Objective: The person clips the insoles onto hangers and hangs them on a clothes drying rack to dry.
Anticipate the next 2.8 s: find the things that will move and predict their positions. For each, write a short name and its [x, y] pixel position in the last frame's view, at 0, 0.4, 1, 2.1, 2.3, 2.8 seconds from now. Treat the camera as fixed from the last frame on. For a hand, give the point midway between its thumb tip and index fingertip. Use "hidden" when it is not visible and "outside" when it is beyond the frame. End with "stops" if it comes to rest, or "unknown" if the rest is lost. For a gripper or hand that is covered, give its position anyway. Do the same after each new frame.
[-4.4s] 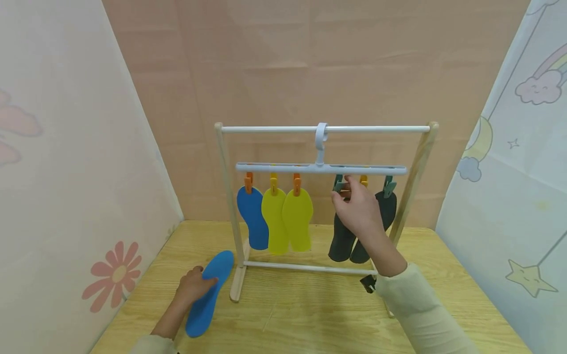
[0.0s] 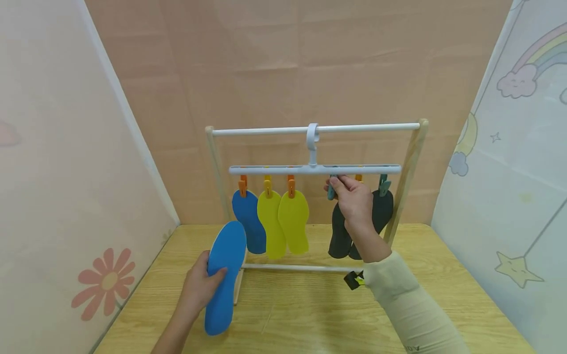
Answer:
blue insole: [226, 277] [233, 276] [248, 271] [270, 265] [273, 264] [280, 263]
left hand: [222, 265] [229, 264] [246, 260] [271, 254] [273, 253] [280, 251]

